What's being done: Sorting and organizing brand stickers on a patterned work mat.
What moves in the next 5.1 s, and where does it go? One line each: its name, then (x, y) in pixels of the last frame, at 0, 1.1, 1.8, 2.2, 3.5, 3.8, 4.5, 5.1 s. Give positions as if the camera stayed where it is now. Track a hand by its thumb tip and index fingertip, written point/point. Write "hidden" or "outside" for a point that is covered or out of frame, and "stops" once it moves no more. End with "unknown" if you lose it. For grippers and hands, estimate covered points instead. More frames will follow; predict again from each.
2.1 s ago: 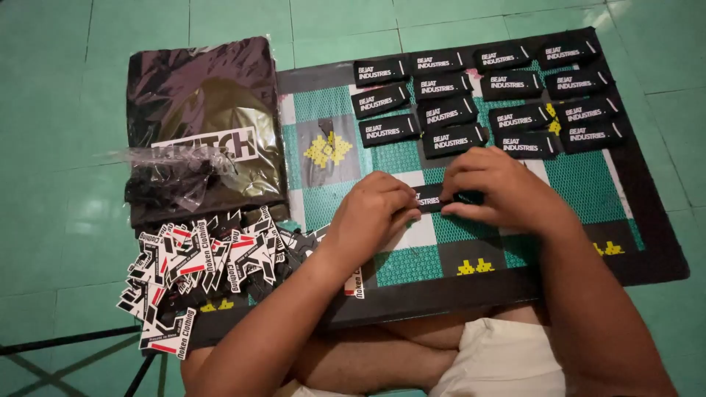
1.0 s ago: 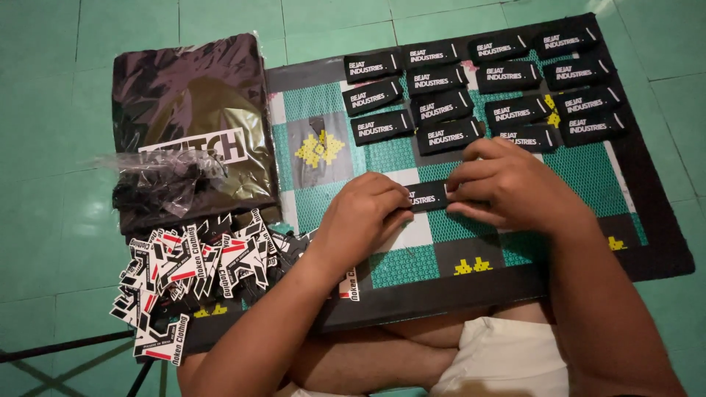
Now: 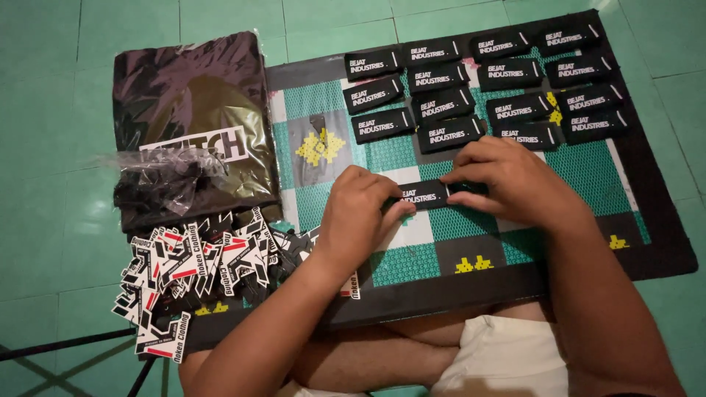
black Bejat Industries fabric label: (421, 196) (420, 197) (419, 197) (415, 199) (381, 177) (374, 159) (381, 154) (382, 153)
left hand: (415, 205)/(399, 198) (411, 212)/(398, 199) (411, 212)/(404, 185) (409, 213)/(402, 184) (324, 170)/(315, 126) (321, 178)/(316, 130) (333, 175)/(327, 128) (355, 169)/(337, 131)
right hand: (449, 201)/(450, 183) (457, 204)/(451, 180) (457, 205)/(450, 179) (461, 204)/(450, 177) (393, 187)/(388, 164) (390, 172)/(387, 154) (393, 169)/(392, 149) (410, 158)/(419, 144)

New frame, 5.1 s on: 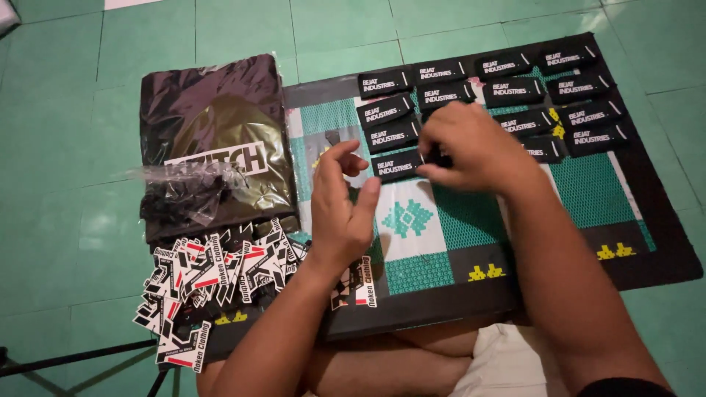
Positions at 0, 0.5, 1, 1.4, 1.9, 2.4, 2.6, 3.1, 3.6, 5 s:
white K-shaped Noken Clothing tag: (355, 286) (355, 286) (355, 286) (355, 286) (355, 286) (355, 286) (351, 286) (387, 242) (363, 186) (300, 164)
left hand: (374, 180)/(356, 145) (382, 190)/(376, 171) (378, 184)/(378, 177) (377, 184)/(378, 175) (360, 183)/(378, 160) (305, 168)/(314, 155) (328, 168)/(335, 156) (340, 168)/(346, 158) (360, 182)/(353, 177) (292, 148)/(297, 147)
right hand: (422, 170)/(431, 157) (438, 172)/(442, 162) (430, 173)/(435, 167) (431, 175)/(435, 171) (424, 155)/(431, 150) (368, 322)/(361, 239) (371, 314)/(370, 247) (386, 229)/(378, 216) (382, 195)/(390, 176) (340, 264)/(353, 252)

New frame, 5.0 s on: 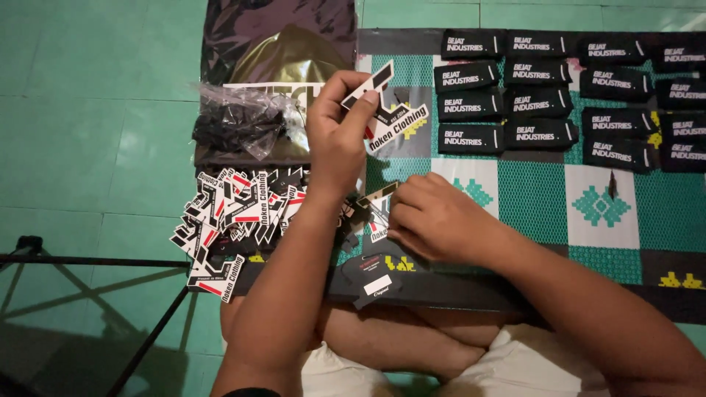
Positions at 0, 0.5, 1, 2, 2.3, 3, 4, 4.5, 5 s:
white K-shaped Noken Clothing tag: (385, 111) (422, 147) (495, 237) (489, 242) (489, 242) (489, 242) (502, 216) (488, 175) (476, 152)
thin black tag string: hidden hidden hidden hidden hidden hidden hidden (514, 139) (496, 134)
left hand: (374, 93)/(378, 93) (421, 135)/(422, 135) (426, 133)/(419, 136) (213, 117)/(225, 54) (236, 123)/(251, 94) (238, 131)/(254, 110) (509, 240)/(502, 206) (505, 182)/(474, 148) (466, 146)/(459, 116)
right hand: (386, 230)/(402, 220) (447, 170)/(463, 119) (491, 215)/(491, 220) (363, 163)/(361, 136) (303, 113)/(283, 88) (418, 107)/(401, 101) (533, 165)/(538, 157) (516, 133)/(512, 120) (503, 139)/(505, 133)

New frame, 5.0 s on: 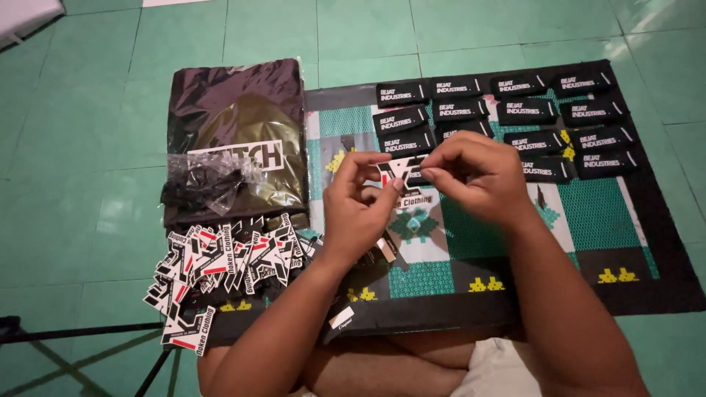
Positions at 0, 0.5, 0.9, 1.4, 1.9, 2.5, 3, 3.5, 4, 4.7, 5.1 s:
white K-shaped Noken Clothing tag: (404, 185) (403, 186) (404, 188) (402, 188) (385, 186) (377, 182) (379, 185) (375, 184) (371, 183) (375, 192) (371, 187)
thin black tag string: (417, 169) (412, 173) (410, 175) (408, 174) (406, 173) (418, 174) (423, 171) (419, 171) (417, 172) (401, 181) (414, 168)
left hand: (397, 180)/(387, 157) (397, 184)/(388, 158) (400, 186)/(392, 160) (403, 186)/(397, 159) (385, 185)/(385, 148) (376, 189)/(383, 154) (381, 185)/(396, 169) (390, 177)/(392, 170) (385, 173)/(386, 164) (393, 182)/(384, 170) (389, 177)/(381, 168)
right hand: (423, 172)/(424, 167) (418, 172)/(417, 170) (418, 169)/(419, 167) (408, 172)/(408, 169) (410, 171)/(411, 162) (434, 170)/(434, 168) (442, 161)/(441, 156) (442, 160)/(441, 153) (444, 165)/(439, 153) (412, 200)/(398, 196) (437, 165)/(427, 160)

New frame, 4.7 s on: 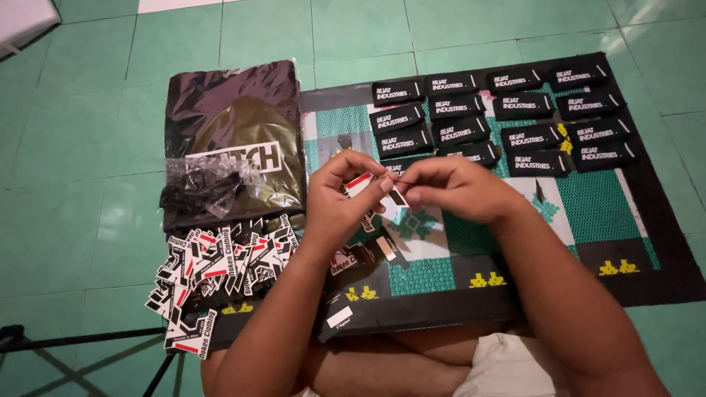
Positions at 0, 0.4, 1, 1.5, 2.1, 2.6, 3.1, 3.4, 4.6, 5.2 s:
white K-shaped Noken Clothing tag: (373, 190) (369, 185) (376, 190) (371, 184) (370, 183) (372, 184) (372, 197) (371, 196) (422, 223) (429, 219)
thin black tag string: (398, 179) (411, 166) (394, 175) (407, 164) (412, 161) (416, 168) (420, 174) (418, 174) (461, 204) (471, 198)
left hand: (390, 180)/(381, 168) (387, 175)/(378, 166) (393, 182)/(384, 169) (388, 176)/(378, 166) (389, 175)/(378, 165) (391, 175)/(381, 167) (397, 186)/(406, 186) (394, 183)/(401, 185) (427, 233)/(431, 209) (430, 231)/(428, 220)
right hand: (410, 198)/(397, 194) (434, 162)/(424, 157) (401, 221)/(379, 181) (429, 163)/(424, 156) (431, 160)/(431, 144) (437, 158)/(439, 148) (441, 151)/(439, 147) (441, 152)/(441, 146) (490, 199)/(483, 195) (498, 206)/(495, 193)

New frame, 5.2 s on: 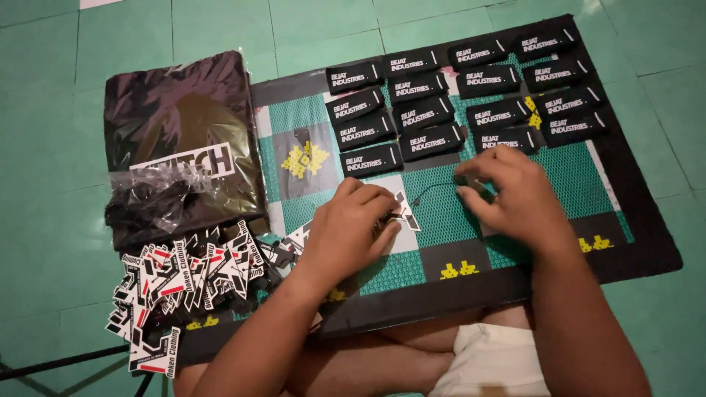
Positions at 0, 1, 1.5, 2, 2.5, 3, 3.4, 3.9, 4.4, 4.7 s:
black K-shaped tag with white strip: (331, 256) (331, 256) (331, 256) (331, 256) (331, 256) (331, 256) (331, 256) (340, 251) (307, 217) (265, 195)
thin black tag string: (437, 185) (426, 197) (433, 203) (434, 192) (426, 199) (430, 196) (413, 209) stops
left hand: (395, 225)/(392, 213) (395, 222)/(394, 210) (394, 223)/(395, 204) (395, 222)/(395, 204) (393, 223)/(393, 208) (391, 209)/(392, 196) (330, 218)/(325, 197) (336, 251)/(337, 224) (345, 210)/(333, 201) (323, 180)/(314, 181)
right hand: (465, 192)/(461, 178) (437, 213)/(433, 205) (454, 206)/(455, 199) (466, 205)/(461, 197) (444, 210)/(437, 201) (455, 200)/(457, 196) (417, 221)/(413, 215) (421, 211)/(419, 201) stops

